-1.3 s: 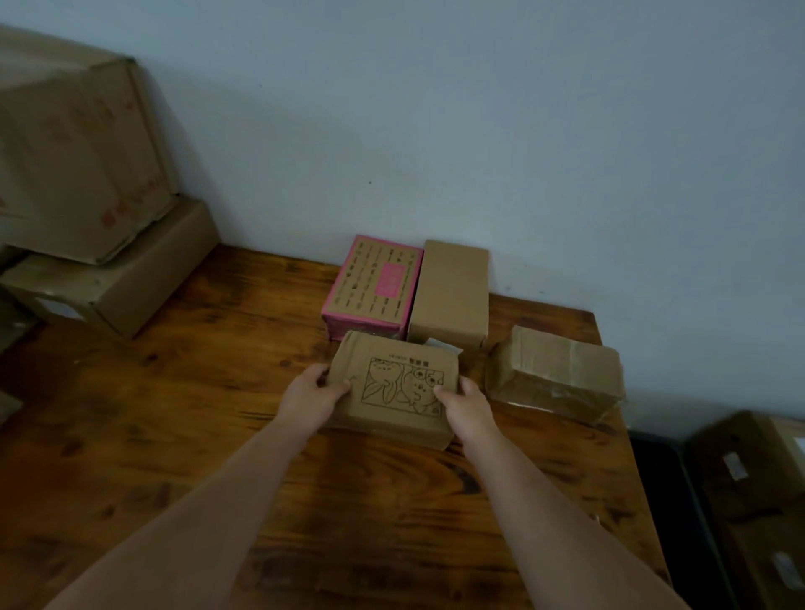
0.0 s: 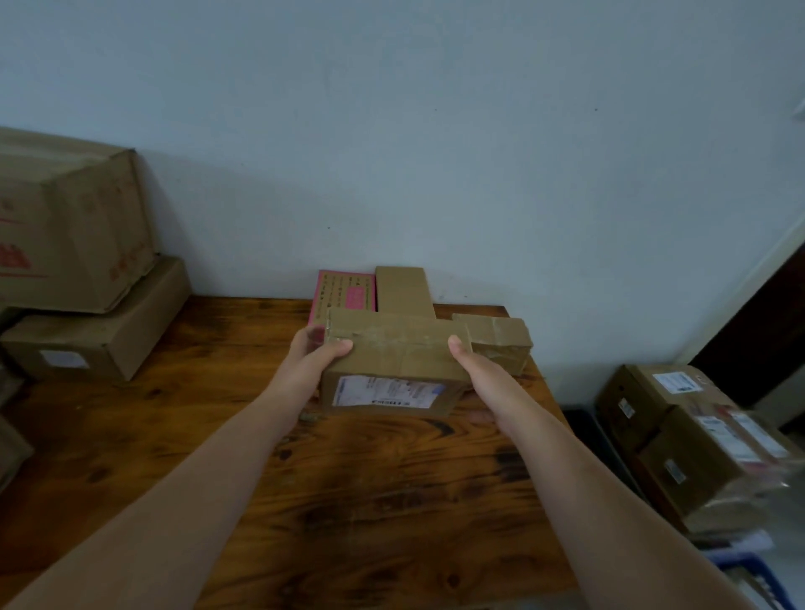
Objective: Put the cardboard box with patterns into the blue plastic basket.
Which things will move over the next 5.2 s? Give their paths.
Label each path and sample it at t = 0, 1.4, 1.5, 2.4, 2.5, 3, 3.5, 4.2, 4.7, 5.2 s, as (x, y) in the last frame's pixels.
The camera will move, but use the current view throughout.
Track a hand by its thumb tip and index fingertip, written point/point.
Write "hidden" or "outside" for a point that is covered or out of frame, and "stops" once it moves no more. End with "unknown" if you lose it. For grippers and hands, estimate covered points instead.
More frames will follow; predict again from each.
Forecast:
cardboard box with cartoon pattern: (394, 362) (417, 403) (415, 393) (692, 521) (772, 562) outside outside outside outside outside
left hand: (351, 339)/(332, 328) (400, 396)/(386, 364) (403, 386)/(386, 371) (665, 509)/(633, 481) (750, 548)/(702, 514) outside outside (706, 606)/outside outside (690, 605)/(657, 592)
right hand: (446, 332)/(454, 353) (457, 372)/(461, 341) (467, 356)/(485, 335) (729, 541)/(723, 507) outside outside outside outside outside outside/(711, 606)

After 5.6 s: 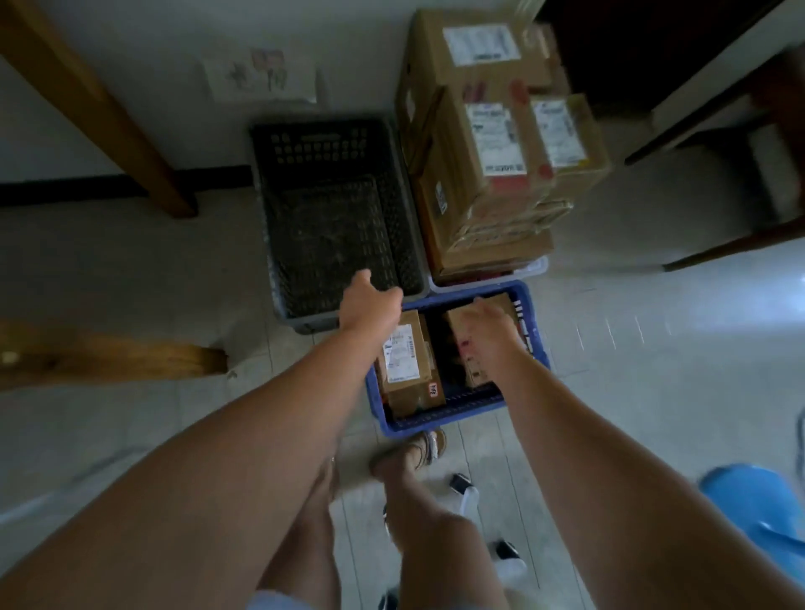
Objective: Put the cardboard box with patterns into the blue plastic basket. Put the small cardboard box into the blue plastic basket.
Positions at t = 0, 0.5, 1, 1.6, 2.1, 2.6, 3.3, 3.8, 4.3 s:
left hand: (394, 286)/(363, 266) (284, 60)/(239, 27) unknown
right hand: (459, 316)/(463, 309) (428, 94)/(448, 64) unknown

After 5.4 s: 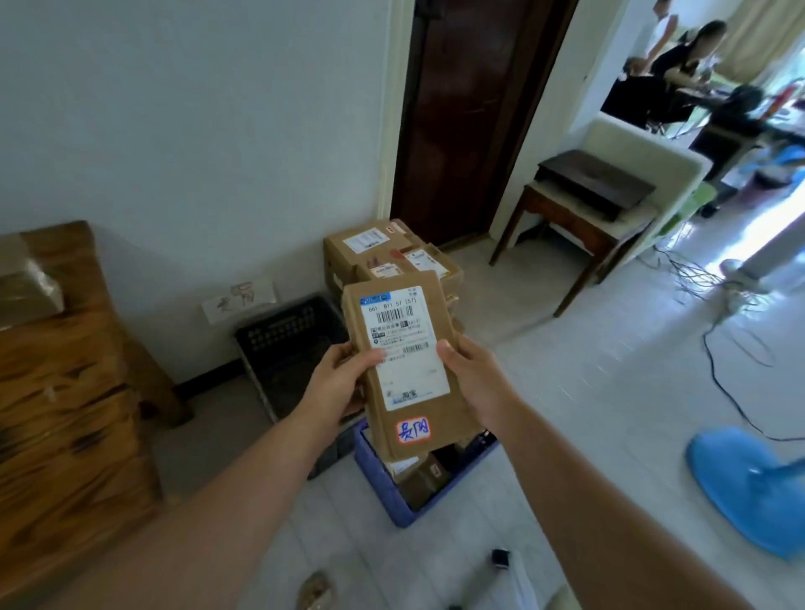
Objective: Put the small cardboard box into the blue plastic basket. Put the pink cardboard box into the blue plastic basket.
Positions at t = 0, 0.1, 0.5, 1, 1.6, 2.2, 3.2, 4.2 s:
plain oblong cardboard box with stickers: (407, 362) (425, 356) (463, 325) (461, 362) (458, 394) (454, 381) (436, 380) (436, 380)
left hand: (384, 353)/(371, 346) (403, 348)/(391, 340) (445, 312)/(439, 311) (450, 344)/(440, 346) (449, 374)/(448, 371) (427, 370)/(420, 366) (398, 289)/(383, 278) outside
right hand: (436, 341)/(424, 340) (451, 337)/(439, 333) (483, 309)/(472, 307) (470, 358)/(471, 356) (466, 400)/(465, 399) (467, 390)/(468, 397) (447, 306)/(442, 305) outside

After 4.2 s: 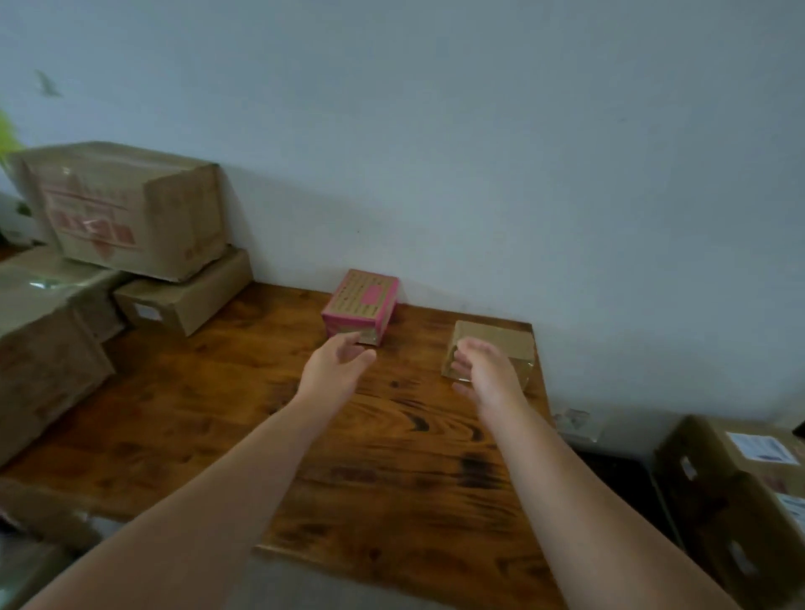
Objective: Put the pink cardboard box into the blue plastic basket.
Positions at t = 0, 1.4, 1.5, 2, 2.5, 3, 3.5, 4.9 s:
pink cardboard box: (361, 306) (349, 283) (342, 281) (314, 287) (322, 303) (336, 313) (325, 310) (336, 284)
left hand: (371, 346)/(359, 329) (330, 302)/(329, 302) (321, 297)/(322, 299) (300, 284)/(303, 289) (315, 272)/(314, 305) (318, 296)/(326, 287) (316, 303)/(330, 298) (301, 291)/(311, 284)
right hand: (460, 343)/(458, 339) (370, 306)/(384, 308) (363, 307)/(380, 308) (359, 308)/(368, 312) (346, 346)/(387, 282) (373, 305)/(391, 302) (364, 308)/(391, 303) (385, 311)/(424, 310)

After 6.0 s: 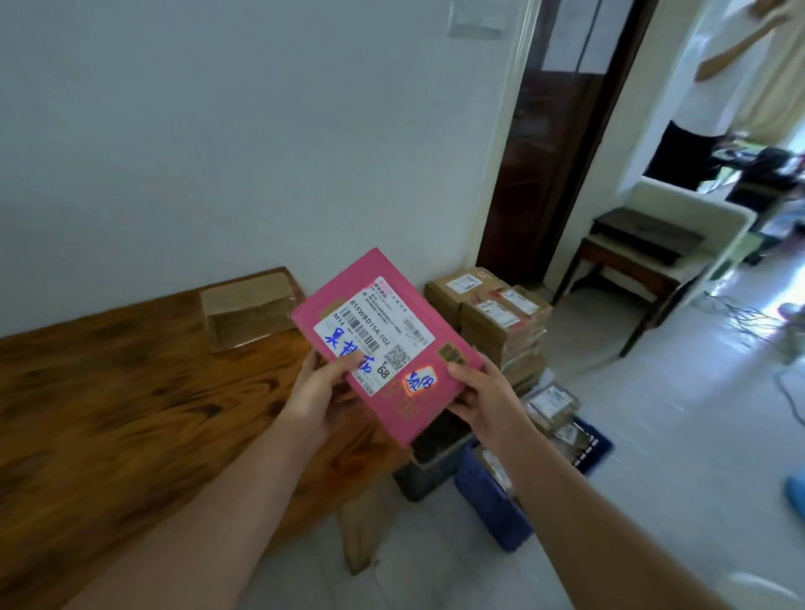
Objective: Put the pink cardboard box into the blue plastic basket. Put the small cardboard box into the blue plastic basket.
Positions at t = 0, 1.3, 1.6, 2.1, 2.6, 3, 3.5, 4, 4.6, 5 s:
pink cardboard box: (385, 345) (615, 397) (599, 434) (587, 440) stops
left hand: (363, 359)/(350, 344) (598, 381)/(596, 379) (583, 413)/(577, 411) (569, 424)/(567, 414) (569, 421)/(564, 406) (586, 390)/(576, 374) (594, 333)/(573, 312) (527, 306)/(489, 279) (213, 354)/(164, 333) (170, 333)/(135, 319)
right hand: (441, 371)/(449, 355) (620, 413)/(627, 411) (602, 445)/(607, 449) (586, 451)/(584, 453) (590, 446)/(594, 450) (616, 403)/(622, 410) (629, 339)/(627, 343) (581, 291)/(571, 285) (315, 320)/(320, 310) (281, 311)/(293, 308)

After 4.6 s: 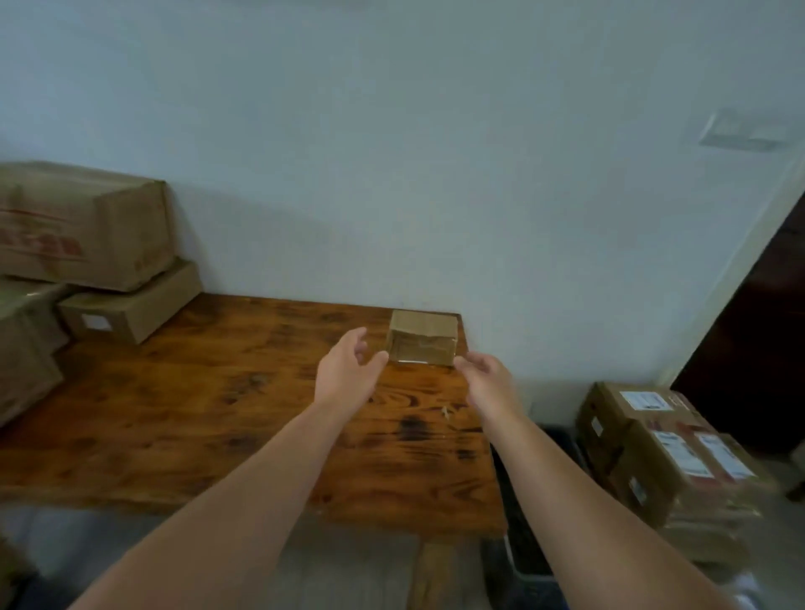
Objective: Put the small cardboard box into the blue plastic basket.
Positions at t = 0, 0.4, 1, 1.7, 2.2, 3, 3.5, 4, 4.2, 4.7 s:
small taped cardboard box: (423, 337) (423, 337) (424, 337) (419, 327) (396, 326) (424, 341) (454, 362) (632, 482) (700, 534) (703, 595)
left hand: (382, 346)/(361, 322) (363, 326)/(349, 310) (399, 315)/(383, 312) (373, 292)/(370, 311) (355, 328)/(345, 312) (399, 334)/(397, 340) (435, 357)/(434, 369) (639, 465)/(607, 447) (716, 528)/(676, 502) (724, 592)/(681, 568)
right hand: (457, 354)/(465, 350) (437, 341)/(447, 344) (451, 324)/(461, 330) (454, 305)/(452, 320) (425, 324)/(432, 328) (431, 336)/(437, 339) (459, 356)/(463, 361) (657, 488)/(646, 476) (735, 541)/(728, 528) outside/(748, 572)

